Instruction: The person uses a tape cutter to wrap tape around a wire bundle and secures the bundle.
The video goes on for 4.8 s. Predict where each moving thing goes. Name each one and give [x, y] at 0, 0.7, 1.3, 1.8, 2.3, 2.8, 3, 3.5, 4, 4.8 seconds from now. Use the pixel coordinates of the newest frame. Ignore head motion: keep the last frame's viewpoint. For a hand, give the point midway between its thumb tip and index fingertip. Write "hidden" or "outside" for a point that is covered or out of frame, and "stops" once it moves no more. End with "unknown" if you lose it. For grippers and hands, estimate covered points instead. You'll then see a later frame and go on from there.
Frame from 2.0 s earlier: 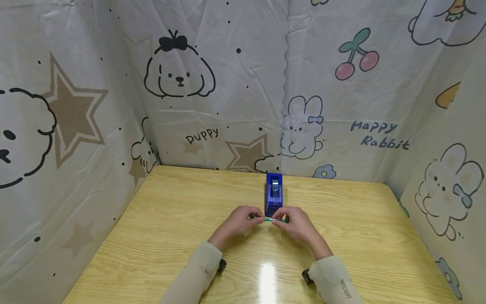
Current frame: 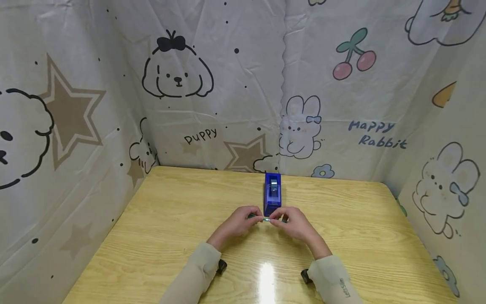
green wire bundle: [267, 219] [268, 218] [271, 219] [270, 220] [271, 220] [269, 223] [268, 225] [266, 227] stops
left hand: [261, 218] [259, 217] [257, 217] [257, 217] [257, 215] [253, 217] [252, 218] [250, 222] stops
right hand: [269, 219] [275, 219] [285, 219] [285, 219] [286, 219] [285, 221] [284, 223] [281, 226] stops

